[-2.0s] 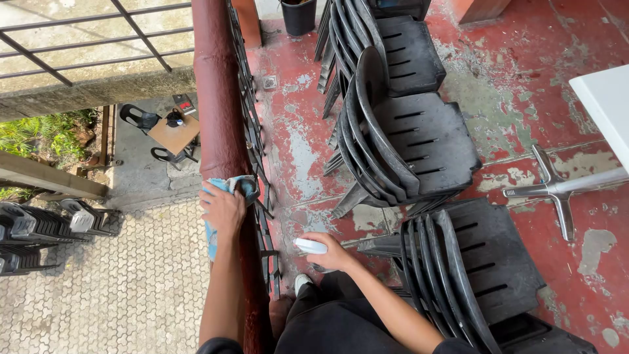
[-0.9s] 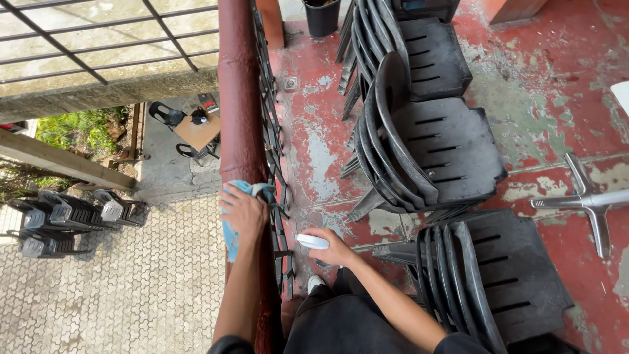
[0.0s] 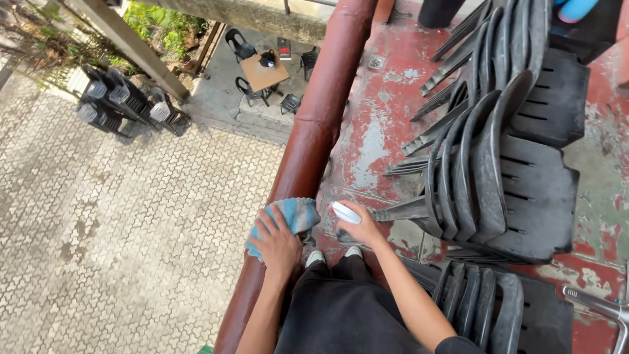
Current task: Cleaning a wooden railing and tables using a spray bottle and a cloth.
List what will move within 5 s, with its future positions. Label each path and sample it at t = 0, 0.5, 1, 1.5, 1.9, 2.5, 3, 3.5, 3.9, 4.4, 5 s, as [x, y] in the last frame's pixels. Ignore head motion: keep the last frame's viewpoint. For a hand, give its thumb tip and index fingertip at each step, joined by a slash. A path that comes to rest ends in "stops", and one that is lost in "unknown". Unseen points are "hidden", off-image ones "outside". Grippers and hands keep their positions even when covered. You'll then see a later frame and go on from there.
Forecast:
blue and grey cleaning cloth: [285, 220] [289, 185] [305, 133] [294, 179] [306, 150] [325, 101] [333, 70] [339, 51] [348, 27] outside outside
clear spray bottle with white trigger head: [346, 218] [346, 218] [358, 222] [368, 219] [371, 194] [387, 144] [382, 116] [382, 77] [388, 51] [407, 20] [438, 11]
left hand: [296, 238]/[272, 207] [307, 185]/[278, 161] [301, 123]/[280, 122] [303, 194]/[284, 161] [315, 151]/[295, 132] [344, 95]/[323, 70] [350, 71]/[330, 41] [356, 54]/[335, 28] [367, 27]/[345, 5] outside outside
right hand: [338, 227]/[336, 206] [337, 225]/[336, 205] [348, 229]/[350, 209] [359, 223]/[365, 204] [360, 196]/[362, 177] [374, 145]/[378, 126] [372, 117]/[377, 102] [374, 79]/[378, 65] [380, 51]/[384, 39] [400, 20]/[403, 8] [431, 8]/outside

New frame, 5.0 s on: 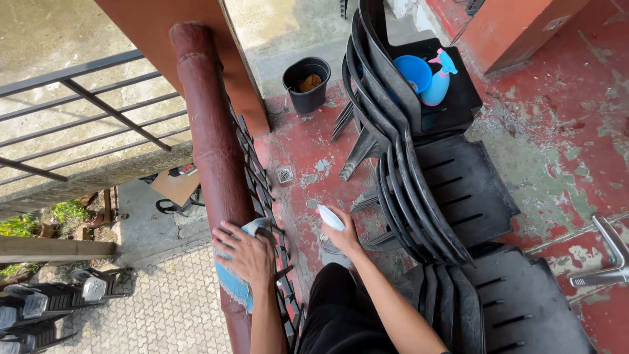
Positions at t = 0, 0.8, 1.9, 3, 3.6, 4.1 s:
blue and grey cleaning cloth: [241, 261] [264, 121] outside outside outside outside
clear spray bottle with white trigger head: [331, 226] [307, 117] outside outside outside outside
left hand: [259, 237]/[223, 224] [258, 118]/[252, 115] outside outside outside outside
right hand: [323, 228]/[322, 211] [297, 116]/[297, 100] outside outside outside outside

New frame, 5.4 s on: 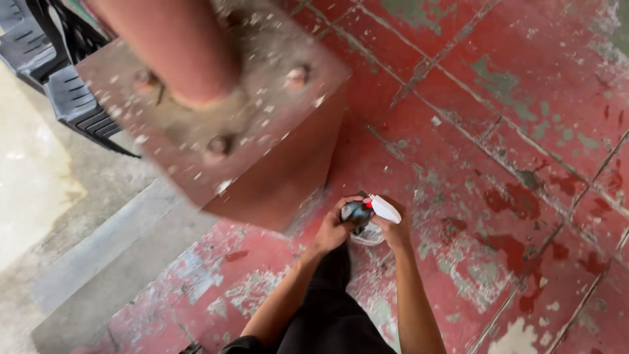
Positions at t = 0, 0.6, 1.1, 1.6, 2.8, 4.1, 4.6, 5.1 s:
blue and grey cleaning cloth: [355, 211] [404, 65] outside [299, 3] outside [148, 16] [148, 30] [152, 20]
clear spray bottle with white trigger head: [376, 219] [432, 87] outside outside outside outside outside outside
left hand: [359, 226]/[366, 197] [401, 86]/[399, 46] [399, 0]/outside outside/[291, 3] outside [167, 1]/[137, 5] [114, 10]/[122, 39] [143, 8]/[133, 23]
right hand: [366, 219]/[368, 204] [426, 91]/[424, 72] outside outside outside outside outside outside

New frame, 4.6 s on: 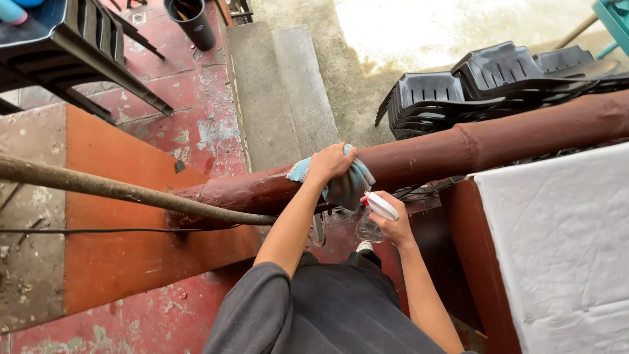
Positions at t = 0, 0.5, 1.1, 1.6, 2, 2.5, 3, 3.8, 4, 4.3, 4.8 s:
blue and grey cleaning cloth: [336, 177] [304, 184] [308, 176] [316, 177] [317, 178] [286, 191] [329, 166] [326, 176] [323, 171] [325, 185] [294, 190]
clear spray bottle with white trigger head: [376, 215] [362, 225] [394, 214] [394, 209] [378, 208] [364, 213] [410, 205] [381, 190] [363, 194] [347, 196] [331, 201]
left hand: [356, 152]/[342, 148] [321, 182]/[311, 163] [331, 147]/[328, 163] [348, 159]/[337, 149] [344, 156]/[331, 151] [285, 165]/[274, 166] [352, 137]/[348, 151] [349, 188]/[331, 165] [346, 179]/[327, 157] [328, 163]/[328, 160] [276, 173]/[274, 180]
right hand: [368, 217]/[361, 201] [355, 226]/[350, 209] [385, 218]/[376, 203] [386, 213]/[375, 199] [370, 211]/[363, 196] [354, 217]/[348, 202] [403, 211]/[394, 193] [369, 198]/[361, 168] [352, 199]/[348, 171] [337, 202]/[332, 178] [321, 205]/[314, 187]

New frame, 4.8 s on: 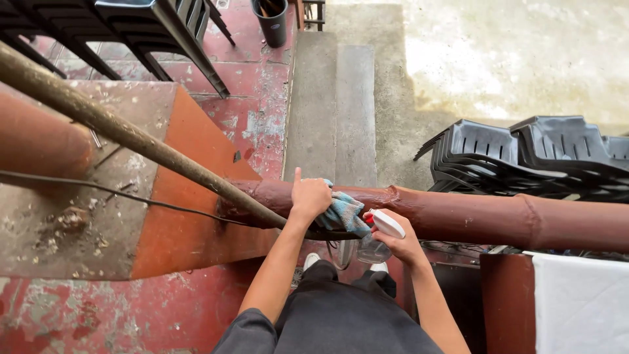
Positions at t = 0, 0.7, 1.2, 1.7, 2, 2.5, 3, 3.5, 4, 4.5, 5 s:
blue and grey cleaning cloth: [336, 208] [363, 203] [312, 204] [334, 207] [374, 203] [395, 210] [372, 208] [316, 198] [324, 199] [365, 196] [366, 203]
clear spray bottle with white trigger head: [379, 234] [423, 228] [398, 230] [403, 228] [442, 233] [457, 239] [428, 241] [374, 224] [392, 242] [433, 250] [448, 270]
left hand: [325, 187]/[319, 193] [387, 195]/[377, 185] [290, 180]/[269, 172] [354, 199]/[349, 192] [407, 186]/[401, 198] [422, 216]/[419, 199] [379, 186]/[369, 189] [329, 186]/[313, 177] [351, 189]/[349, 189] [403, 191]/[408, 191] [394, 196]/[392, 196]
right hand: [368, 235]/[366, 216] [411, 231]/[407, 215] [387, 231]/[381, 214] [391, 232]/[385, 211] [429, 236]/[425, 219] [449, 234]/[445, 216] [420, 239]/[413, 222] [362, 225]/[357, 207] [383, 238]/[387, 218] [424, 242]/[428, 226] [437, 262]/[438, 251]

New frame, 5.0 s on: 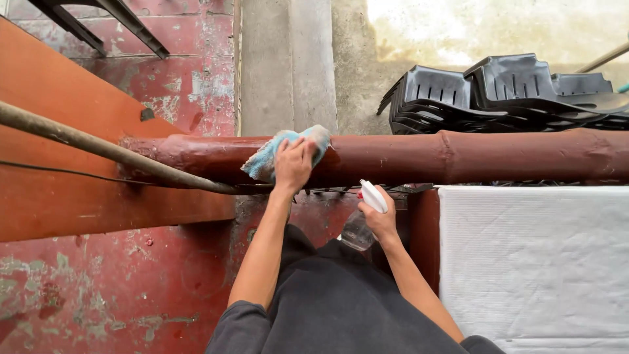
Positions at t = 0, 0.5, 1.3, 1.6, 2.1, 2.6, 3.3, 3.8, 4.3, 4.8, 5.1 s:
blue and grey cleaning cloth: [285, 153] [328, 147] [296, 149] [315, 152] [308, 163] [303, 158] [304, 159] [311, 156] [332, 153] [399, 150] [391, 151]
clear spray bottle with white trigger head: [366, 212] [374, 212] [328, 223] [330, 219] [352, 206] [370, 213] [346, 208] [340, 226] [370, 221] [387, 222] [392, 219]
left hand: [311, 143]/[313, 144] [366, 141]/[356, 135] [319, 143]/[320, 130] [333, 132]/[331, 133] [325, 183]/[320, 160] [323, 132]/[318, 131] [326, 155]/[326, 136] [332, 150]/[333, 135] [364, 166]/[374, 151] [436, 141]/[429, 127] [407, 158]/[414, 137]
right hand: [356, 206]/[356, 195] [366, 211]/[364, 195] [321, 218]/[326, 204] [319, 215]/[323, 198] [339, 206]/[337, 190] [357, 212]/[356, 197] [339, 200]/[346, 183] [336, 217]/[346, 202] [369, 210]/[377, 203] [378, 218]/[388, 203] [385, 213]/[396, 199]

